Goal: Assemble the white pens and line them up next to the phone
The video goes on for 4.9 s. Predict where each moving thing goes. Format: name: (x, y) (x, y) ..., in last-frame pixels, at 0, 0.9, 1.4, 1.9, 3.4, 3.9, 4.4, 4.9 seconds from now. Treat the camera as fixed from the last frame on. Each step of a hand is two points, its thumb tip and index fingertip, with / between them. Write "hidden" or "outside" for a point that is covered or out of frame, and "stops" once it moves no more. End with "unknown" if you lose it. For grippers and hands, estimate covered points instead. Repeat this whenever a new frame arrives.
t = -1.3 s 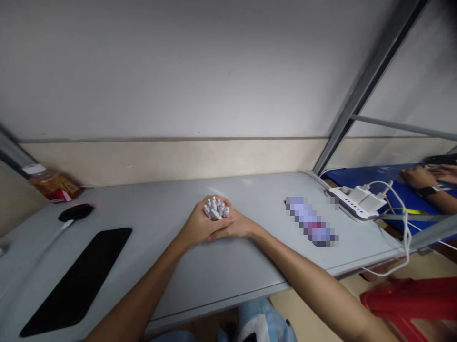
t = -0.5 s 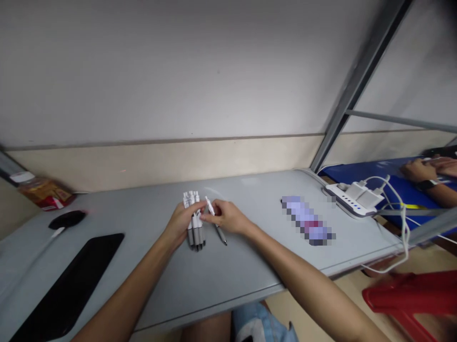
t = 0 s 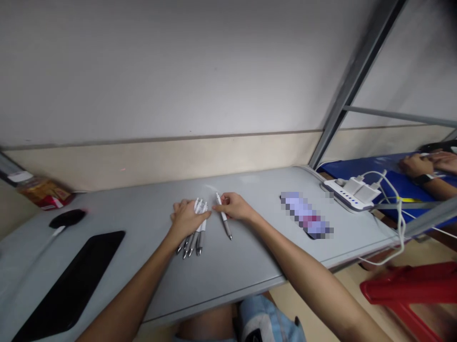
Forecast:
white pen with grey grip: (224, 216) (222, 228) (229, 208) (229, 198) (227, 213) (223, 216) (226, 213) (230, 209)
left hand: (208, 211)/(200, 209) (198, 201)/(197, 199) (200, 200)/(200, 198) (220, 207)/(221, 202) (223, 213)/(224, 220) (218, 217)/(219, 225) (225, 216)/(225, 215) (222, 213)/(228, 211)
right hand: (213, 209)/(222, 209) (206, 222)/(207, 215) (224, 188)/(230, 191) (239, 185)/(244, 191) (231, 214)/(230, 215) (227, 217)/(225, 218) (230, 215)/(227, 216) (237, 209)/(231, 209)

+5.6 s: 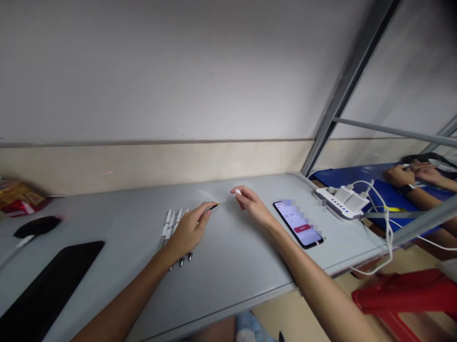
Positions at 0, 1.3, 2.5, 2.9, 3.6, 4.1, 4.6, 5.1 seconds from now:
white pen with grey grip: (223, 201) (219, 212) (218, 213) (217, 220) (220, 224) (236, 201) (253, 201) (252, 202)
left hand: (211, 212)/(217, 206) (214, 215)/(214, 214) (211, 213)/(213, 214) (209, 219)/(216, 220) (204, 226)/(211, 234) (209, 217)/(212, 212) (196, 219)/(194, 220) (202, 224)/(202, 223)
right hand: (237, 195)/(232, 195) (222, 215)/(221, 214) (223, 214)/(221, 214) (223, 219)/(223, 228) (219, 230)/(220, 230) (241, 193)/(239, 193) (253, 185)/(251, 177) (250, 186)/(249, 179)

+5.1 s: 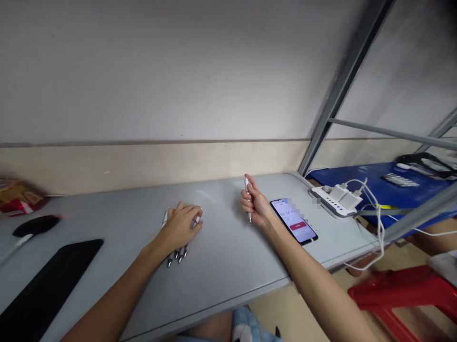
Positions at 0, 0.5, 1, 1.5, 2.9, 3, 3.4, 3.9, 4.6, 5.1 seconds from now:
white pen with grey grip: (248, 199) (247, 214) (256, 222) stops
white pen with grey grip: (191, 233) (194, 229) (197, 223) (211, 217) (213, 211) (214, 209) (212, 213) (216, 209) (214, 209) (211, 211)
left hand: (200, 222)/(200, 221) (201, 222)/(203, 218) (204, 217)/(205, 216) (213, 216)/(217, 217) (206, 215)/(208, 215) (206, 215)/(208, 214) (205, 215)/(206, 220) (205, 213)/(210, 213) stops
right hand: (247, 184)/(246, 178) (237, 203)/(237, 202) (251, 205)/(250, 206) (220, 216)/(216, 212) (226, 209)/(226, 210) (226, 210)/(226, 207) (226, 212)/(223, 212) (235, 207)/(226, 206) (230, 209)/(222, 206) (224, 207)/(223, 213)

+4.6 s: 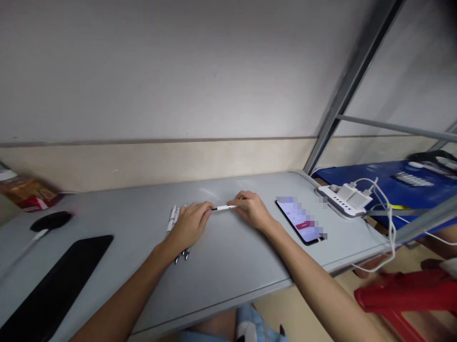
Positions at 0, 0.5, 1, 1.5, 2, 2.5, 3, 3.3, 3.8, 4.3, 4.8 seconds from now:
white pen with grey grip: (220, 208) (217, 209) (219, 209) (219, 209) (221, 215) (217, 210) (240, 204) (254, 201) (256, 201) (268, 206) (270, 219)
left hand: (211, 212)/(214, 213) (212, 213)/(214, 214) (211, 213)/(214, 213) (210, 212)/(213, 212) (204, 214)/(209, 217) (207, 213)/(207, 220) (207, 211)/(208, 205) (194, 217)/(192, 216) (202, 219)/(200, 218) (206, 221)/(204, 219) (206, 222)/(205, 218)
right hand: (236, 208)/(227, 205) (230, 206)/(228, 212) (233, 208)/(233, 210) (232, 211)/(231, 208) (232, 212)/(237, 224) (230, 206)/(232, 215) (246, 187)/(243, 192) (254, 183)/(252, 180) (255, 182)/(254, 179) (257, 188)/(257, 189) (261, 204)/(259, 202)

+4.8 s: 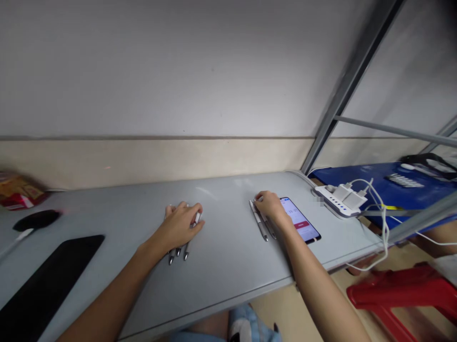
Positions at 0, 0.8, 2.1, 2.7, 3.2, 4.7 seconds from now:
white pen with grey grip: (191, 234) (208, 218) (213, 209) (215, 207) (219, 207) (214, 208)
left hand: (201, 221)/(201, 218) (210, 216)/(212, 217) (206, 211)/(207, 216) stops
right hand: (258, 204)/(256, 201) (235, 207)/(231, 195) (230, 205)/(231, 210) (231, 208)/(230, 205) (236, 207)/(231, 204) (230, 209)/(229, 210)

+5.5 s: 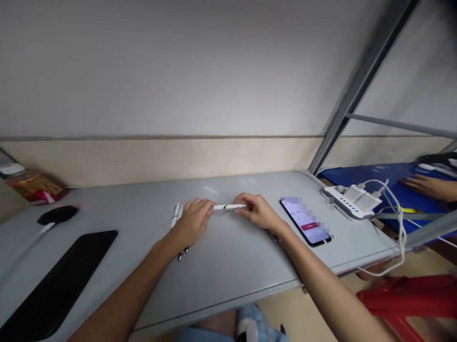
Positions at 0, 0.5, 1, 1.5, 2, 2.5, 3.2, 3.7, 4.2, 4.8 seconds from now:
white pen with grey grip: (221, 207) (219, 211) (259, 200) (260, 198) (258, 200) (260, 217) (262, 219) (264, 224) stops
white pen with grey grip: hidden hidden (200, 228) (200, 228) (206, 226) (205, 226) (205, 227) (227, 211) (223, 207) (223, 206)
left hand: (214, 210)/(217, 213) (205, 212)/(210, 219) (193, 203)/(195, 200) (197, 211)/(195, 209) (210, 218)/(209, 214) (212, 219)/(213, 213) (208, 221)/(212, 214) (220, 214)/(224, 213) (213, 210)/(214, 214) (212, 208)/(213, 214)
right hand: (236, 209)/(235, 208) (232, 212)/(231, 218) (259, 182)/(254, 179) (260, 182)/(259, 175) (256, 184)/(251, 180) (251, 203)/(253, 200) (254, 195)/(254, 193) (235, 211)/(231, 208) (238, 200)/(240, 217) (237, 203)/(237, 211)

